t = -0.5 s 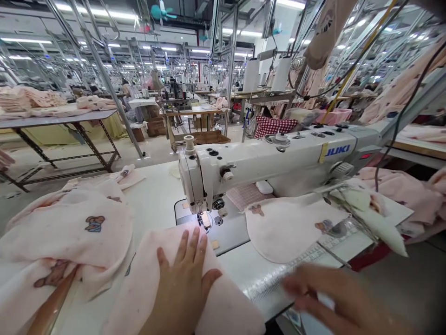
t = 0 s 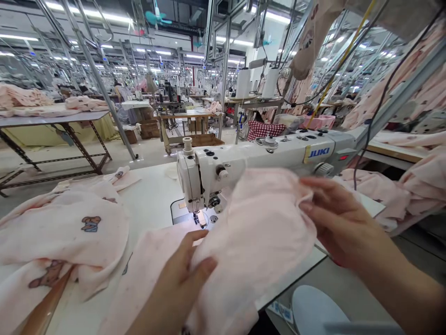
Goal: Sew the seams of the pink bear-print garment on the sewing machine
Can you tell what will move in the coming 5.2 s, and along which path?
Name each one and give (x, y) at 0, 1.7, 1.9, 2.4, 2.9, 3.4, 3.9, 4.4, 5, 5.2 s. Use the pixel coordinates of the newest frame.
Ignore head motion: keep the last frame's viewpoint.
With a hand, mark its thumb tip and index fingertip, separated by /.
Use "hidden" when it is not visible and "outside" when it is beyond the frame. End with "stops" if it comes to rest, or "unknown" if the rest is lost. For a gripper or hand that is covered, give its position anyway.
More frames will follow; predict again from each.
pink bear-print garment: (146, 284) (155, 269) (153, 270) (153, 262) (156, 261) (161, 263) (162, 243) (156, 236) (160, 279) (164, 304)
rounded pink fabric piece: (254, 242) (200, 274) (200, 279) (204, 277) (205, 278) (200, 276) (186, 249) (176, 241) (187, 268) hidden
left hand: (207, 254)/(203, 233) (192, 226)/(195, 235) (194, 225)/(199, 231) (201, 246)/(203, 228) (201, 243)/(203, 227) (214, 281)/(212, 255) (191, 238)/(193, 222) (186, 217)/(188, 208) (167, 200)/(177, 206) (144, 233)/(159, 230)

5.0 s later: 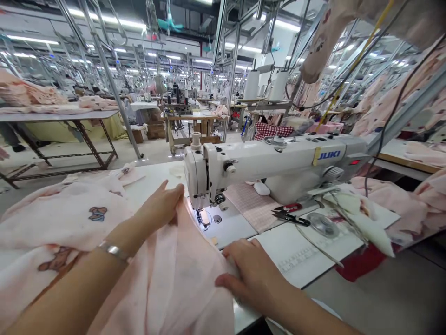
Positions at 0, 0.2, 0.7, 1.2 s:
pink bear-print garment: (160, 274) (164, 299) (172, 328) (179, 324)
left hand: (171, 195)/(181, 202) (148, 225)/(163, 223) outside outside
right hand: (218, 277)/(224, 262) (233, 263)/(235, 267) (249, 272)/(244, 279) (251, 270)/(241, 274)

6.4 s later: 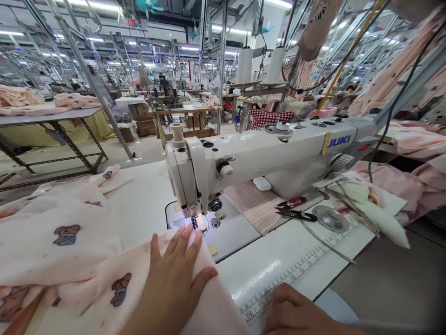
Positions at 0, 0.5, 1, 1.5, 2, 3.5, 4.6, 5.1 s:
pink bear-print garment: (143, 284) (172, 279) (159, 283) (147, 254) (149, 249) (148, 319) hidden hidden
left hand: (208, 262)/(202, 234) (195, 241)/(196, 241) unknown

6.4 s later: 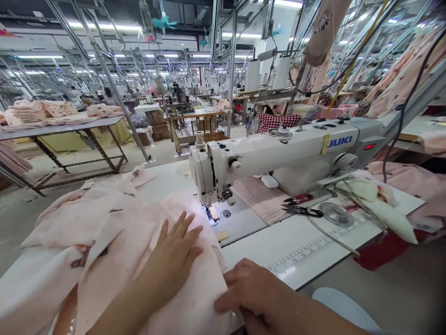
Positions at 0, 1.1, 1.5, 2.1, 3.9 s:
pink bear-print garment: (153, 265) (163, 259) (159, 250) (167, 241) (162, 251)
left hand: (194, 246)/(201, 231) (209, 237)/(214, 242) (209, 239)/(214, 225) (211, 234)/(217, 232) (165, 281)/(179, 258)
right hand: (240, 314)/(220, 313) (241, 299)/(237, 296) (233, 269)/(234, 272) (233, 266)/(228, 265) (231, 253)/(225, 251)

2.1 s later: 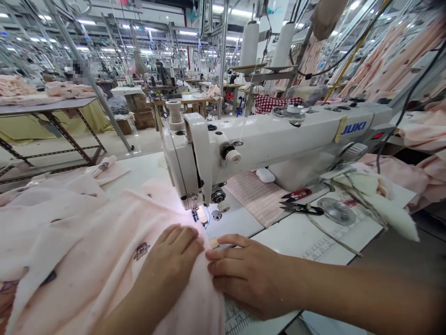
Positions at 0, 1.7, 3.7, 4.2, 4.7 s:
pink bear-print garment: (132, 261) (123, 278) (137, 260) (136, 253) (176, 263)
left hand: (196, 244)/(204, 239) (131, 314)/(151, 281) (189, 246)/(201, 228) (184, 235)/(194, 222) unknown
right hand: (224, 287)/(217, 283) (221, 275)/(214, 269) (212, 203)/(213, 207) (209, 203)/(211, 205) (213, 226)/(217, 225)

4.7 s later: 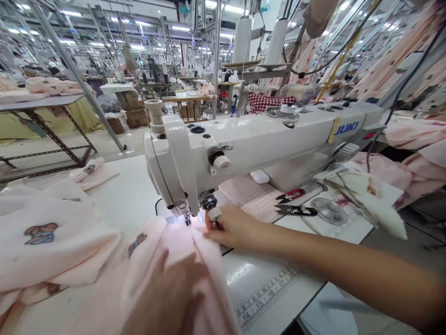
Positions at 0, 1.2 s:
pink bear-print garment: (167, 274) (179, 272)
right hand: (207, 233)/(211, 231) (204, 244)/(205, 226)

